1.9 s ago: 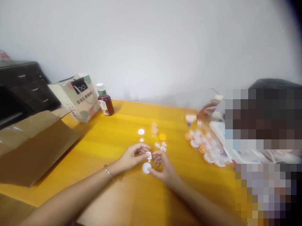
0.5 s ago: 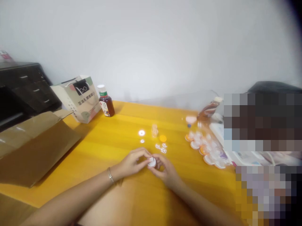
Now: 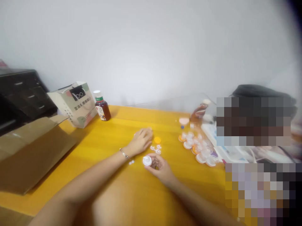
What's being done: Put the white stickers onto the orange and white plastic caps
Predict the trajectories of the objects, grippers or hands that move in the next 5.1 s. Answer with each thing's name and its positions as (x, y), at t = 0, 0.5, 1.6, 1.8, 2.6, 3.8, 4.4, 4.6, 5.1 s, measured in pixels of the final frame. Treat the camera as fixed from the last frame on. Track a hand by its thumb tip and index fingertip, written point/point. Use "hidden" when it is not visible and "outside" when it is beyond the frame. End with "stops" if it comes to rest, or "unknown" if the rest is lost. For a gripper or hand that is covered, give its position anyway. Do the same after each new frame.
clear plastic cover: (145, 137) (142, 141) (145, 154) (145, 154) (145, 155) (146, 157) (146, 153) stops
left hand: (151, 141)/(155, 134) (141, 141)/(142, 135) (146, 156)/(149, 150) (146, 155)/(148, 150) (145, 156)/(148, 148) (148, 156)/(146, 147) (150, 160)/(152, 154) (151, 161)/(152, 159) (151, 161)/(150, 161)
right hand: (146, 166)/(147, 157) (147, 161)/(147, 153) (146, 162)/(145, 156) (146, 162)/(145, 157) (146, 163)/(145, 158) (147, 163)/(145, 162) (151, 158)/(148, 165) (154, 156)/(148, 164) (152, 160)/(148, 164)

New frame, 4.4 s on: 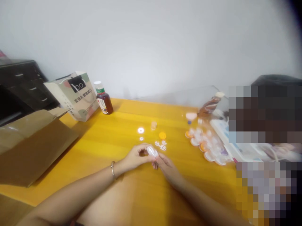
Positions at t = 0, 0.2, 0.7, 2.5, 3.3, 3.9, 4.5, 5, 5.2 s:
white round cap with orange base: (153, 154) (154, 156) (154, 155) (197, 142) stops
large white plastic disc: (141, 130) (141, 130) (141, 130) (141, 130) (141, 130) (141, 130) (152, 153) stops
small white plastic disc: (141, 139) (141, 139) (141, 139) (141, 139) (147, 148) (152, 157) hidden hidden hidden
left hand: (156, 158)/(157, 152) (157, 159)/(157, 156) (157, 159)/(155, 158) (163, 198)/(169, 180) (151, 157)/(154, 159) (143, 134)/(143, 128) (153, 159)/(156, 152) (128, 155)/(129, 155) (123, 158)/(125, 159)
right hand: (156, 156)/(153, 162) (160, 154)/(153, 161) (158, 157)/(153, 161) (196, 145)/(200, 142) (151, 165)/(158, 166) (155, 162)/(155, 162) (160, 160)/(158, 159) stops

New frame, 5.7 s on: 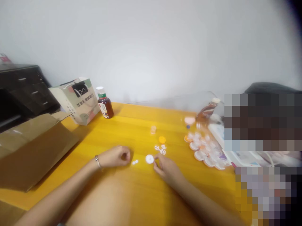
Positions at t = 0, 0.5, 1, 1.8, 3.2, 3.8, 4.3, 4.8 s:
tiny white round piece: (136, 161) hidden hidden hidden hidden (150, 156) (149, 156) hidden
left hand: (127, 161)/(129, 162) (153, 162)/(151, 162) (152, 161)/(152, 160) (148, 160)/(150, 158) (149, 160)/(152, 157) (146, 162)/(152, 159) (146, 163)/(152, 160) (146, 163)/(151, 161)
right hand: (157, 163)/(155, 162) (155, 165)/(154, 166) (153, 161)/(154, 165) (155, 160)/(155, 152) (153, 162)/(151, 156) (153, 162)/(150, 158) (153, 163)/(150, 159) (152, 163)/(150, 162)

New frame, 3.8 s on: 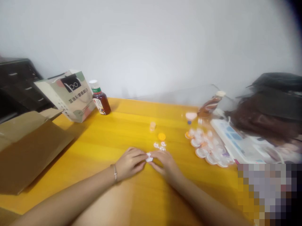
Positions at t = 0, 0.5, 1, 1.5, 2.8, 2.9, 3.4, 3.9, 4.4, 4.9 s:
left hand: (144, 161)/(151, 157) (144, 162)/(151, 159) (144, 162)/(150, 160) (144, 162)/(150, 160) (137, 156)/(137, 158) (137, 155)/(137, 157) (142, 157)/(146, 156) (145, 159)/(149, 159) (144, 161)/(149, 161) (142, 163)/(150, 161)

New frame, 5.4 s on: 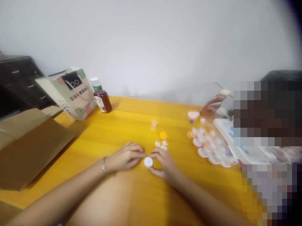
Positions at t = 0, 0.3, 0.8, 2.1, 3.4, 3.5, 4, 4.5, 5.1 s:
large white plastic disc: (148, 162) (149, 161) (149, 161) (149, 161) (151, 159) (151, 158) (152, 157) (152, 159) (153, 156)
orange plastic cap: (163, 135) (163, 135) (163, 135) (163, 135) (163, 135) (163, 135) (163, 135) (165, 137) (146, 141)
left hand: (139, 159)/(148, 157) (135, 162)/(135, 157) (135, 158)/(136, 161) (144, 162)/(146, 162) (148, 159)/(151, 158) (146, 157)/(151, 156) (146, 167)/(155, 160) (163, 138)/(173, 139) (144, 139)/(148, 134)
right hand: (150, 166)/(150, 159) (150, 165)/(150, 158) (151, 165)/(150, 158) (150, 165)/(150, 158) (150, 165)/(150, 155) (151, 163)/(151, 155) (152, 164)/(152, 154) (153, 168)/(153, 156) (154, 163)/(154, 152)

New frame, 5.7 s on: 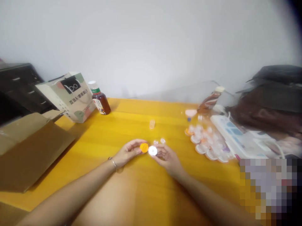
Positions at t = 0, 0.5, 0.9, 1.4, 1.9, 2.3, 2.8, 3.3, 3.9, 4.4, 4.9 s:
large white plastic disc: (152, 151) (153, 153) (153, 155) (152, 156) (152, 158) hidden hidden hidden hidden hidden hidden
orange plastic cap: (144, 148) (149, 153) (149, 155) (148, 157) (148, 158) (148, 161) (146, 160) (143, 160) (148, 172) stops
white spoked plastic wheel: (162, 146) (162, 146) (162, 146) (162, 146) (162, 146) (162, 146) (162, 146) (162, 146) (161, 146) (156, 148) (156, 146)
left hand: (142, 150)/(145, 142) (147, 157)/(150, 148) (148, 159)/(153, 149) (147, 160)/(152, 150) (146, 161)/(152, 151) (145, 164)/(154, 157) (148, 166)/(150, 155) (144, 164)/(149, 155) (150, 177)/(153, 158) (154, 149)/(159, 144) (150, 143)/(150, 144)
right hand: (152, 156)/(153, 148) (152, 159)/(150, 151) (151, 160)/(150, 153) (151, 162)/(150, 154) (150, 163)/(149, 156) (150, 164)/(151, 155) (150, 164)/(153, 153) (163, 146)/(165, 144) (161, 147)/(161, 149) (158, 149)/(159, 150) (157, 150)/(159, 152)

